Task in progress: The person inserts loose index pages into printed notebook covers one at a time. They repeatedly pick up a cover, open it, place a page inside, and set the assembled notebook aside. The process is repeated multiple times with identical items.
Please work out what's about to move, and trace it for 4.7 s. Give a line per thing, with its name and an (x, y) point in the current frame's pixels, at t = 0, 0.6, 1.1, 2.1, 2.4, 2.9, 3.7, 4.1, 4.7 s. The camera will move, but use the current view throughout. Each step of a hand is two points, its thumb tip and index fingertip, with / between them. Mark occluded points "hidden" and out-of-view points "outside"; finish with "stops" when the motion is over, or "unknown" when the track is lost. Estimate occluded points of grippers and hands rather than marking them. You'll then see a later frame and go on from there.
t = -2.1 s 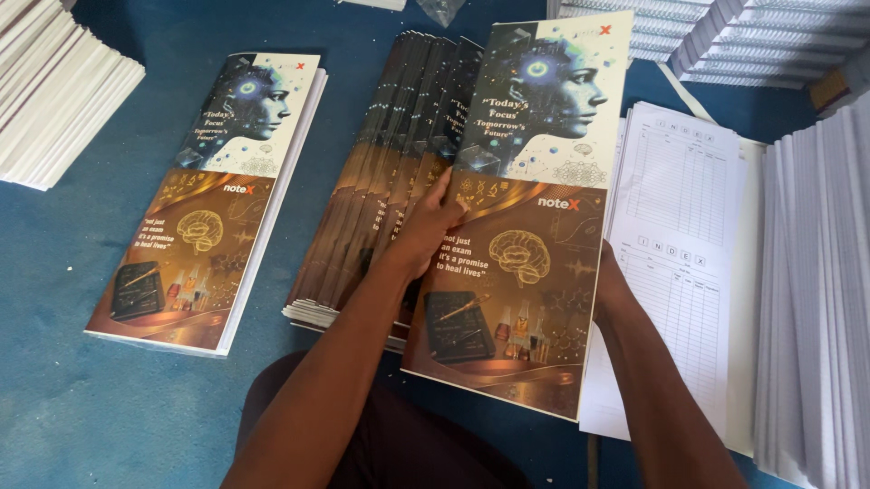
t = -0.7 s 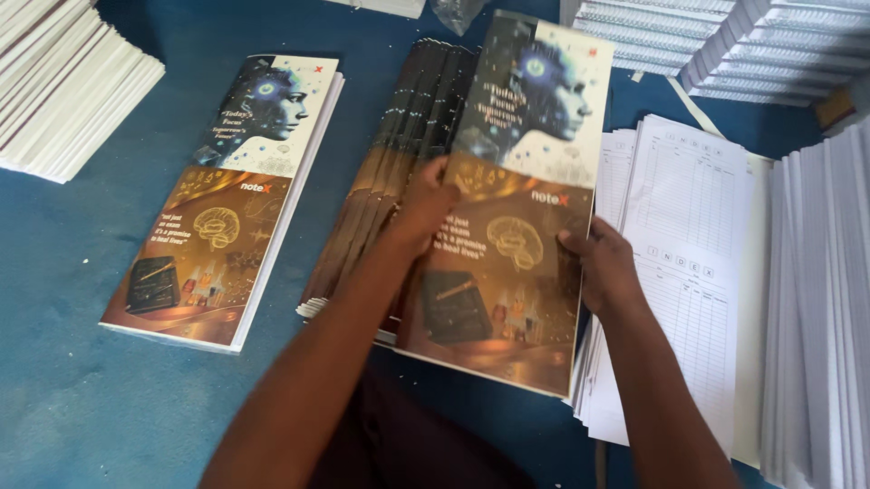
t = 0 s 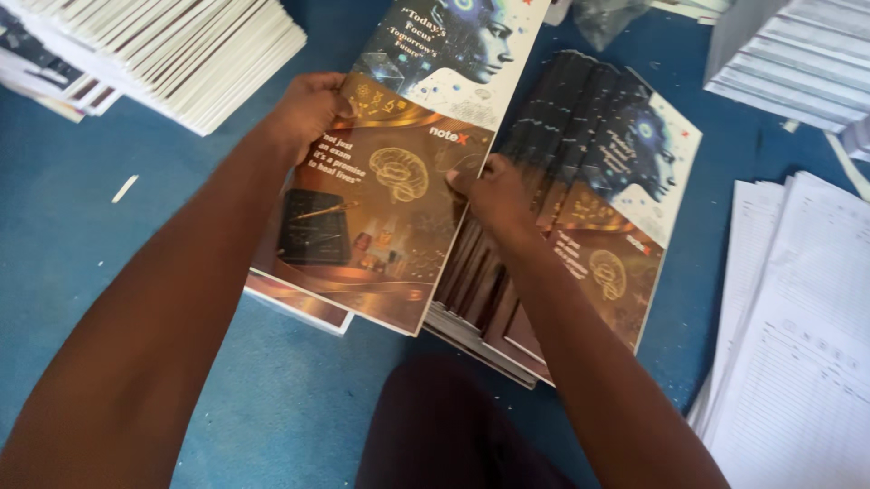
assembled noteX notebook: (412, 133) (380, 179) (382, 177) (381, 175) (384, 176) (362, 164) stops
left hand: (353, 109)/(363, 91) (324, 165)/(330, 149) (324, 168)/(321, 145) (331, 179)/(341, 151) (351, 147)/(352, 135) (470, 168)/(461, 172) (718, 364)/(713, 351) (727, 436)/(738, 415) (714, 451)/(741, 418)
right hand: (449, 171)/(458, 165) (393, 214)/(409, 209) (391, 214)/(416, 197) (390, 212)/(407, 186) (402, 181)/(434, 159) (508, 191)/(521, 158) (756, 388)/(782, 368) (780, 450)/(834, 449) (777, 462)/outside

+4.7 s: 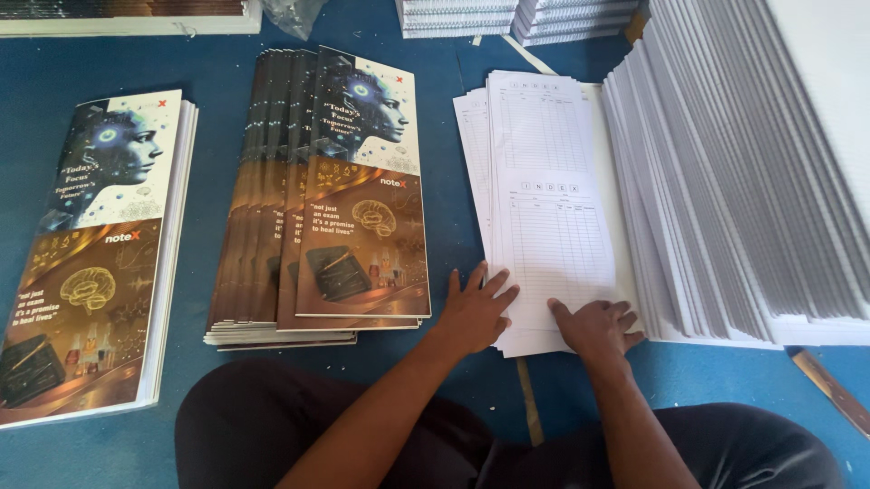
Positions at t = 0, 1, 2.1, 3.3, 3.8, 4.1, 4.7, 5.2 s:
folded index sheet: (549, 197) (537, 199) (512, 198) (499, 207) stops
bundle of ruled pages: (832, 88) (832, 88) (832, 88) (832, 88) (832, 88) (832, 88) outside outside
left hand: (507, 324)/(514, 288) (487, 243)/(495, 258) (401, 233)/(398, 235) (438, 257)/(424, 261) (488, 257)/(483, 243) (534, 249)/(531, 235) (735, 202)/(704, 197) (804, 184)/(787, 199)
right hand: (554, 305)/(613, 308) (506, 295)/(503, 272) (596, 271)/(601, 273) (628, 254)/(648, 237) (775, 192)/(798, 168) (849, 197)/outside (798, 169)/(837, 151) (818, 139)/(826, 144)

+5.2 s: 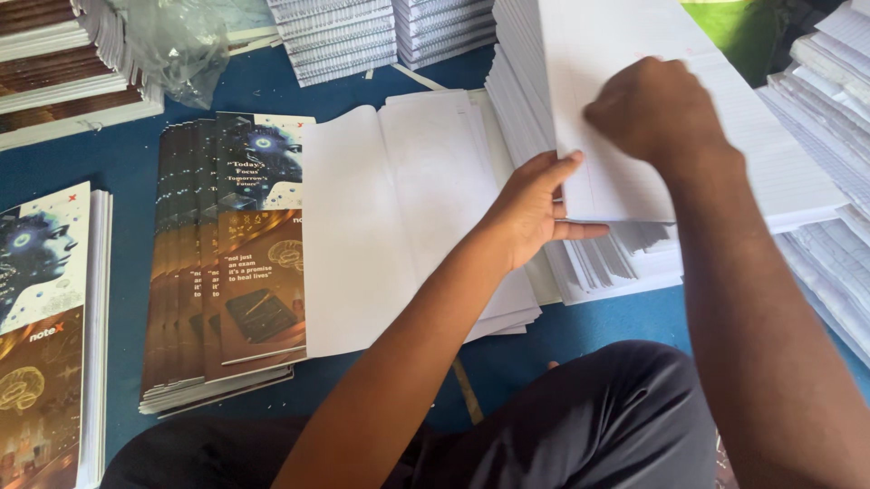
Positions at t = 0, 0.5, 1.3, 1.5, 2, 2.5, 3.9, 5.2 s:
folded index sheet: (404, 215) (404, 215) (404, 215) (404, 215) (382, 220) (382, 222) (436, 207) (416, 193)
bundle of ruled pages: (632, 82) (625, 102) (552, 117) (511, 140) (451, 187) (447, 199) hidden hidden
left hand: (579, 148)/(591, 162) (565, 168)/(572, 157) (482, 221)/(489, 202) (421, 246)/(424, 244) (362, 302)/(302, 287) (332, 305)/(296, 269) (398, 249)/(376, 230) (352, 195)/(345, 177)
right hand: (598, 108)/(611, 110) (641, 110)/(700, 132) (595, 84)/(599, 61) (544, 118)/(541, 90) (478, 177)/(470, 153) (471, 196)/(471, 174) (465, 210)/(462, 191) (446, 188)/(437, 185)

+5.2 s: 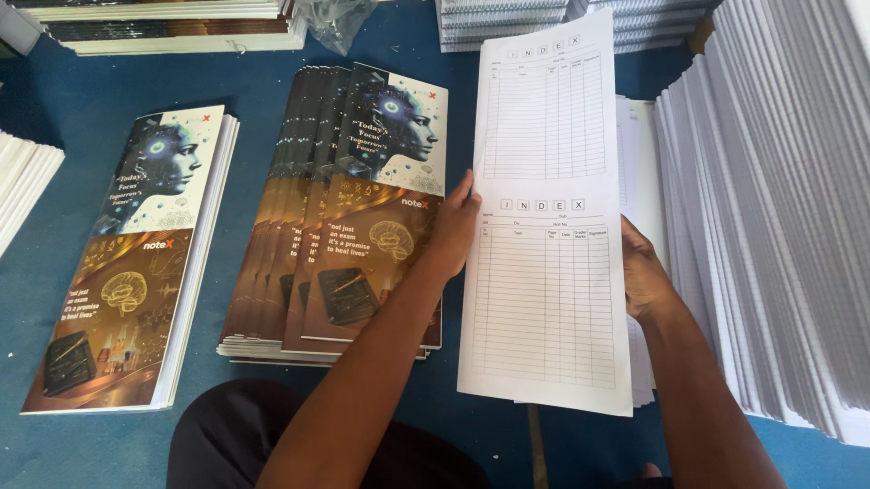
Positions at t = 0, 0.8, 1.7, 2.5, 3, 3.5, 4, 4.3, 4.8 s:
folded index sheet: (546, 211) (545, 209) (533, 213) (560, 223) (560, 231) (559, 244) (554, 264) (546, 256) (555, 258)
bundle of ruled pages: hidden hidden hidden (630, 388) (621, 408) hidden hidden hidden hidden
left hand: (479, 197)/(474, 174) (477, 196)/(471, 173) (485, 196)/(489, 197) (504, 200)/(513, 199) (507, 209)/(516, 208) (513, 224)/(516, 224) (506, 256)/(506, 258) (498, 256)/(496, 258) (498, 264)/(496, 257)
right hand: (598, 223)/(583, 213) (597, 222)/(577, 215) (576, 229)/(572, 222) (623, 222)/(587, 227) (655, 201)/(606, 217) (597, 234)/(604, 229) (591, 250)/(598, 247) (576, 256)/(584, 255) (583, 261)/(593, 251)

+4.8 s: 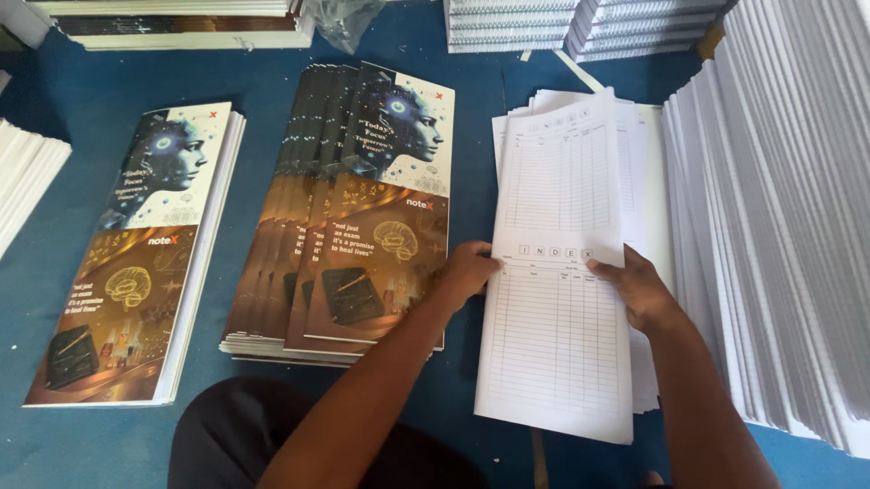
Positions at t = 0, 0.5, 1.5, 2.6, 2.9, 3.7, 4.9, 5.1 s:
printed noteX cover: (387, 198) (392, 200) (402, 207) (403, 205) (410, 189) (408, 196) (440, 199) (442, 198)
folded index sheet: (560, 258) (562, 263) (564, 270) (565, 266) (541, 242) (497, 187) (509, 173) hidden
left hand: (503, 263)/(500, 256) (413, 370)/(414, 287) (420, 322)/(418, 324) (408, 283)/(400, 301) (390, 260)/(385, 283) (344, 210)/(336, 195) (376, 206)/(363, 178) (378, 209)/(366, 181)
right hand: (588, 262)/(597, 252) (590, 275)/(599, 262) (591, 283)/(598, 270) (591, 276)/(601, 261) (571, 252)/(576, 241) (483, 218)/(488, 204) (487, 213)/(483, 193) (488, 221)/(486, 195)

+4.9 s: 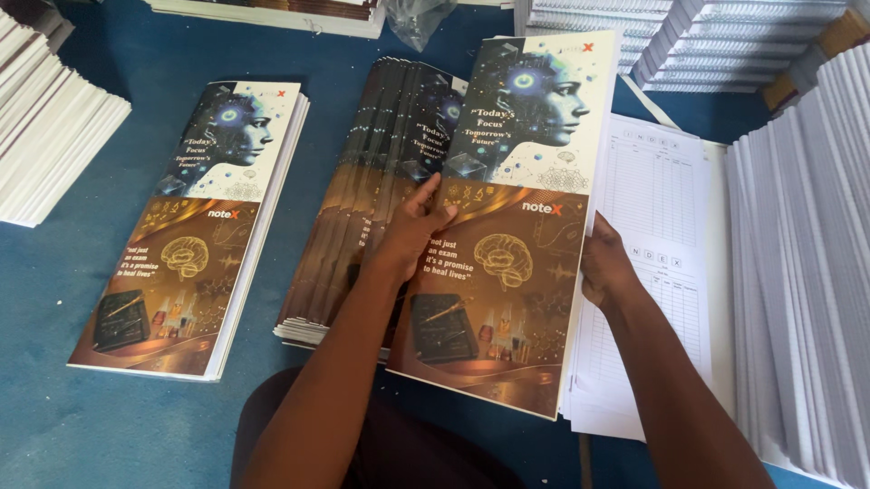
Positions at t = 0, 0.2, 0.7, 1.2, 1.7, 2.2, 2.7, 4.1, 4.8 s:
printed noteX cover: (510, 206) (511, 206) (513, 214) (519, 210) (516, 213) (517, 218) (511, 229) (247, 146) (202, 209)
left hand: (456, 206)/(439, 176) (456, 209)/(440, 179) (461, 213)/(447, 181) (467, 212)/(454, 175) (471, 218)/(454, 179) (473, 228)/(451, 192) (469, 234)/(451, 202) (177, 161)/(175, 125) (151, 240)/(141, 210)
right hand: (565, 227)/(560, 206) (564, 236)/(562, 209) (567, 238)/(563, 215) (572, 237)/(569, 224) (572, 233)/(561, 228) (567, 235)/(558, 228) (571, 236)/(557, 230) (315, 176)/(309, 147) (247, 242)/(250, 214)

